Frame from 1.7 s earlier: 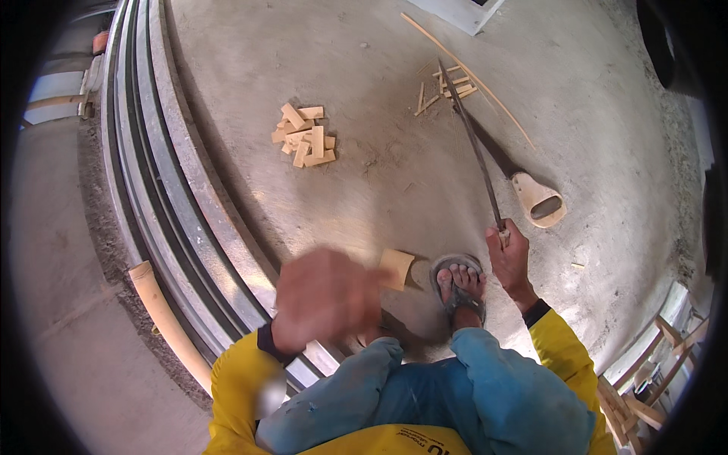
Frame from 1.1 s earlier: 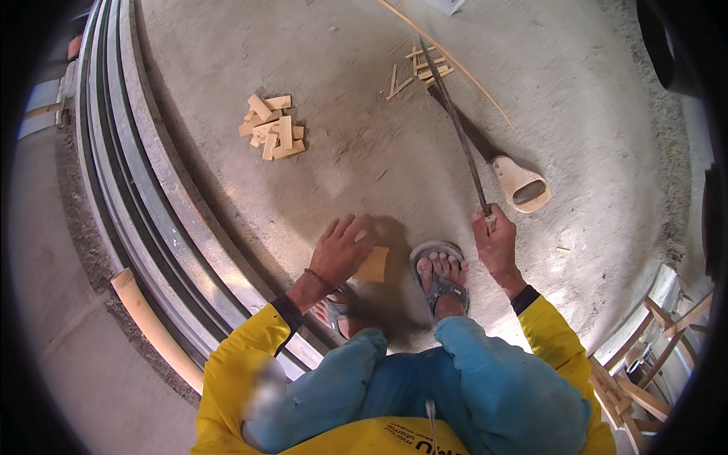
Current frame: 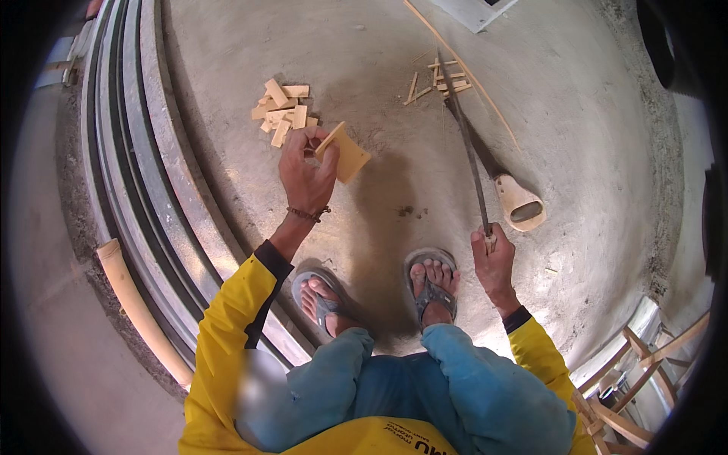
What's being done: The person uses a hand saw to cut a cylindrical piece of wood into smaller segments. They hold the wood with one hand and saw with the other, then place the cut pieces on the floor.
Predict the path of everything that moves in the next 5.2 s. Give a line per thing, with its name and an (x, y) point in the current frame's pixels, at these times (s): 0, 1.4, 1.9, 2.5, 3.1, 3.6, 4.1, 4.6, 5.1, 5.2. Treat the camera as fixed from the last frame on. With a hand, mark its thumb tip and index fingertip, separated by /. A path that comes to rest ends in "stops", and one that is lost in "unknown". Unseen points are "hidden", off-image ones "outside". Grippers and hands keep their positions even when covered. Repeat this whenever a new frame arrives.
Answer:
long machete: (470, 154) (399, 193) (401, 189) (425, 189) (426, 167) (422, 168) (416, 166) (416, 150) (410, 160) (418, 155)
curved bamboo piece: (345, 152) (338, 174) (340, 170) (342, 170) (373, 147) (374, 147) (373, 147) (373, 134) (379, 146) (375, 146)
left hand: (332, 141)/(323, 136) (343, 158)/(329, 152) (343, 160)/(329, 161) (342, 162)/(328, 167) (383, 149)/(359, 148) (378, 156)/(375, 165) (378, 156)/(374, 164) (348, 141)/(352, 159) (371, 136)/(387, 175) (376, 138)/(376, 167)
right hand: (474, 232)/(479, 234) (441, 256)/(449, 251) (442, 253)/(450, 248) (450, 251)/(458, 246) (451, 245)/(458, 242) (447, 243)/(455, 239) (446, 237)/(453, 236) (450, 237)/(456, 232) stops

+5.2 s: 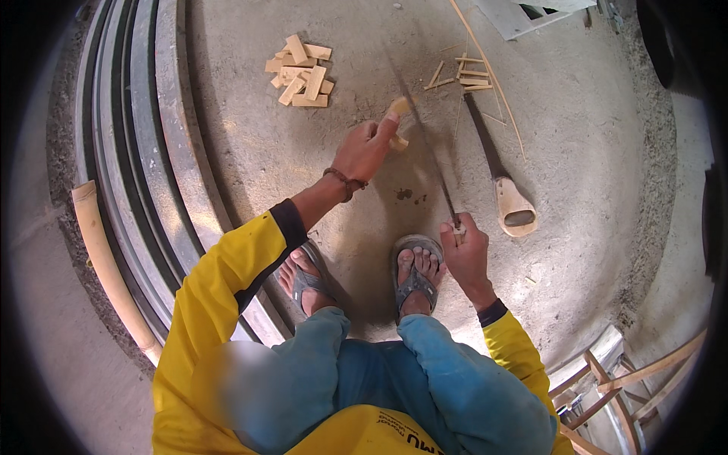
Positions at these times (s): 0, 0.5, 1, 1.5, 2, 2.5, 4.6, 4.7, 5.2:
long machete: (428, 142) (424, 156) (426, 136) (415, 149) (418, 141) (423, 136) (407, 139) stops
left hand: (393, 115)/(382, 145) (389, 134)/(368, 150) (383, 135)/(371, 149) (381, 139)/(367, 148) (380, 127)/(365, 143) (388, 132)/(368, 146) stops
right hand: (442, 225)/(449, 222) (441, 235)/(447, 233) (440, 231)/(447, 227) (435, 225)/(442, 220) (438, 220)/(445, 216) (441, 219)/(446, 220) (430, 217)/(438, 213) (429, 215)/(437, 211) (432, 213)/(440, 208)

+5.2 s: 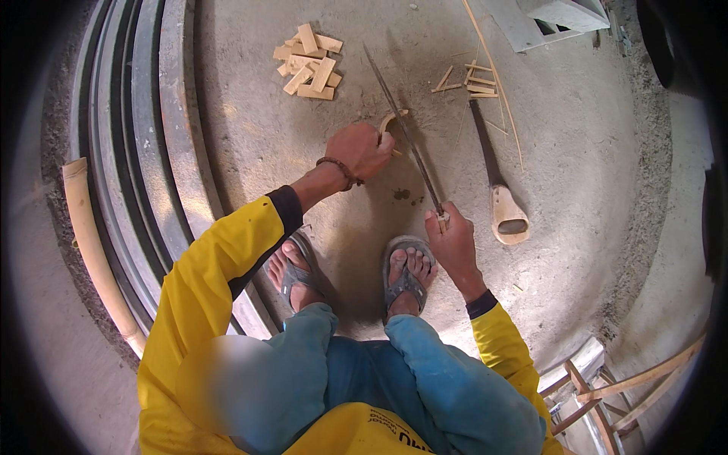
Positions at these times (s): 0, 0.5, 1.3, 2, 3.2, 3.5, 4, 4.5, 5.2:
long machete: (408, 136) (419, 138) (425, 142) (432, 148) (482, 155) (486, 153) (454, 157) (456, 153) (436, 156)
curved bamboo piece: (388, 124) (397, 134) (406, 139) (410, 143) (386, 170) (386, 170) (386, 170) (398, 138) (383, 136)
left hand: (387, 136)/(367, 149) (367, 119)/(346, 151) (370, 121)/(349, 152) (369, 122)/(344, 149) (435, 111)/(444, 100) (421, 108)/(414, 98) (349, 130)/(339, 111) (385, 124)/(380, 114) (370, 138)/(360, 129)
right hand: (427, 214)/(435, 210) (435, 216)/(442, 217) (439, 218)/(446, 220) (439, 221)/(446, 218) (460, 228)/(458, 236) (465, 228)/(461, 234) (451, 230)/(454, 236) (448, 235)/(449, 239) (438, 239)/(444, 239)

